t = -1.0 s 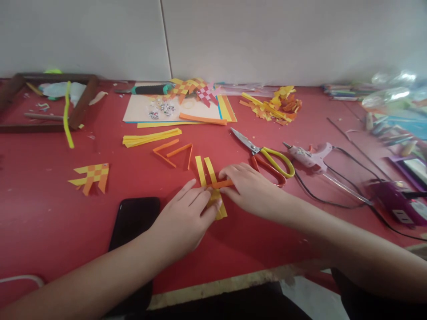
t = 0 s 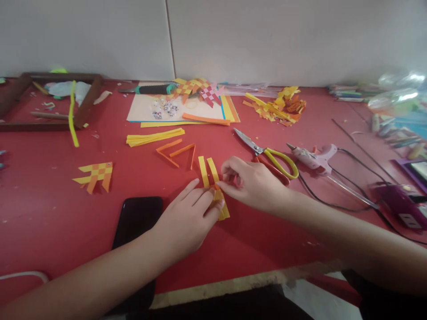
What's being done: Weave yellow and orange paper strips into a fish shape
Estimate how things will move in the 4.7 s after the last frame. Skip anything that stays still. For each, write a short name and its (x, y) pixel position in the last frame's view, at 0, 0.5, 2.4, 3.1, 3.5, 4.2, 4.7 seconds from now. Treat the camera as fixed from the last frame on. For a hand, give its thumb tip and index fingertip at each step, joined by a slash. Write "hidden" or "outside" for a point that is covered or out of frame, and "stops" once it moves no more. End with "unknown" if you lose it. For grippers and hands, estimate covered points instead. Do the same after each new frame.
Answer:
pink hot glue gun: (314, 159) (314, 159) hidden (253, 180) (252, 179) (246, 176) (310, 144)

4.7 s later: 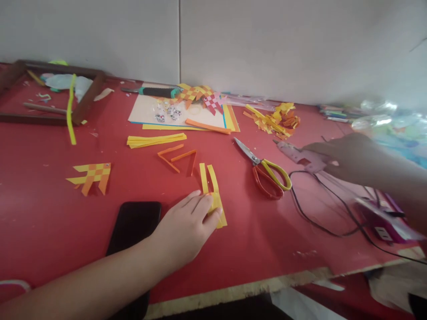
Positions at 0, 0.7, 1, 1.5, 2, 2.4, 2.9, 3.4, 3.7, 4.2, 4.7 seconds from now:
pink hot glue gun: (304, 158) (299, 166) stops
left hand: (204, 218)/(219, 209) (207, 218)/(216, 212) (207, 217)/(217, 210) (210, 216)/(219, 212) (208, 217)/(217, 214) (213, 218)/(221, 216) (207, 215)/(218, 219) (212, 218)/(218, 216) (211, 218)/(217, 217) (211, 218)/(216, 215) (211, 217)/(215, 220)
right hand: (315, 160)/(309, 157) (241, 208)/(231, 208) (233, 214)/(226, 210) (232, 213)/(227, 210) (233, 213)/(228, 209) (232, 212)/(228, 209) (230, 214)/(226, 208) (232, 213)/(228, 208) (231, 214)/(227, 211) (234, 213)/(226, 211) (237, 203)/(224, 195)

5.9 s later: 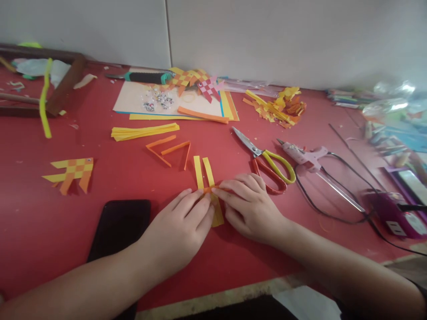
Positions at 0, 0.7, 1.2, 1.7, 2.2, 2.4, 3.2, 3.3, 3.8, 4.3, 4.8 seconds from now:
left hand: (203, 218)/(214, 205) (212, 222)/(212, 217) (203, 213)/(209, 201) (204, 214)/(209, 202) (204, 214)/(212, 199) (206, 213)/(212, 195) (201, 212)/(208, 200) (204, 213)/(206, 204) (200, 213)/(205, 205) (198, 213)/(200, 212) (199, 213)/(204, 207)
right hand: (227, 203)/(213, 192) (229, 204)/(212, 191) (229, 205)/(211, 191) (223, 211)/(213, 193) (225, 210)/(215, 203) (226, 209)/(215, 204) (221, 190)/(210, 178) (223, 185)/(209, 169) (220, 182)/(214, 163) (223, 197)/(212, 187) (224, 203)/(212, 192)

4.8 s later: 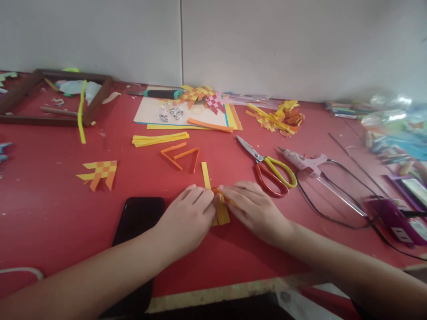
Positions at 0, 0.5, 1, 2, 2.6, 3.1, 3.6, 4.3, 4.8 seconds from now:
left hand: (207, 212)/(211, 207) (209, 211)/(215, 199) (214, 213)/(217, 197) (212, 212)/(214, 203) (212, 212)/(215, 202) (212, 213)/(214, 203) (203, 188)/(205, 182) (209, 182)/(209, 166) (208, 189)/(214, 179)
right hand: (230, 202)/(219, 192) (233, 197)/(220, 197) (232, 205)/(217, 197) (227, 206)/(217, 199) (228, 206)/(220, 200) (227, 205)/(218, 200) (225, 207)/(219, 204) (231, 204)/(221, 188) (232, 204)/(222, 187)

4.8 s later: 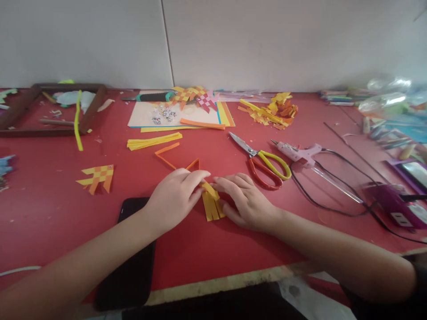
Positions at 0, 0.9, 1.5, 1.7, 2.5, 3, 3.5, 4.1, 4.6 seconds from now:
left hand: (201, 187)/(206, 176) (199, 184)/(202, 167) (201, 193)/(208, 186) (199, 199)/(203, 199) (212, 218)/(210, 201) (207, 213)/(208, 204) stops
right hand: (226, 200)/(213, 184) (225, 199)/(212, 183) (227, 200)/(214, 184) (227, 199)/(214, 184) (223, 203)/(212, 186) (219, 205)/(214, 199) (214, 207)/(214, 200) (218, 203)/(210, 198) (217, 205)/(211, 200)

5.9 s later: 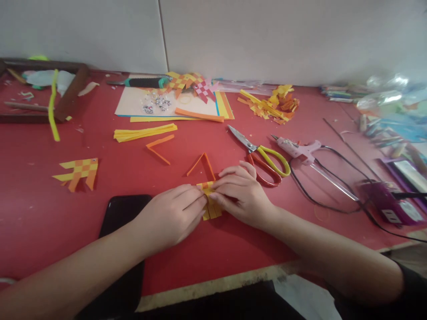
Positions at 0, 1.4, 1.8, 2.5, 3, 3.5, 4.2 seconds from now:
folded orange paper strip: (204, 159) (204, 159) (204, 159) (204, 159) (204, 159) (204, 159) (215, 161)
left hand: (202, 209)/(206, 202) (198, 206)/(203, 197) (198, 206)/(202, 198) (199, 205)/(206, 194) (198, 205)/(207, 194) (198, 206)/(205, 196) (201, 207)/(206, 190)
right hand: (214, 192)/(217, 198) (217, 199)/(210, 195) (217, 200)/(210, 197) (218, 199)/(208, 193) (218, 198)/(208, 193) (212, 168)/(217, 166) (204, 164)/(204, 170)

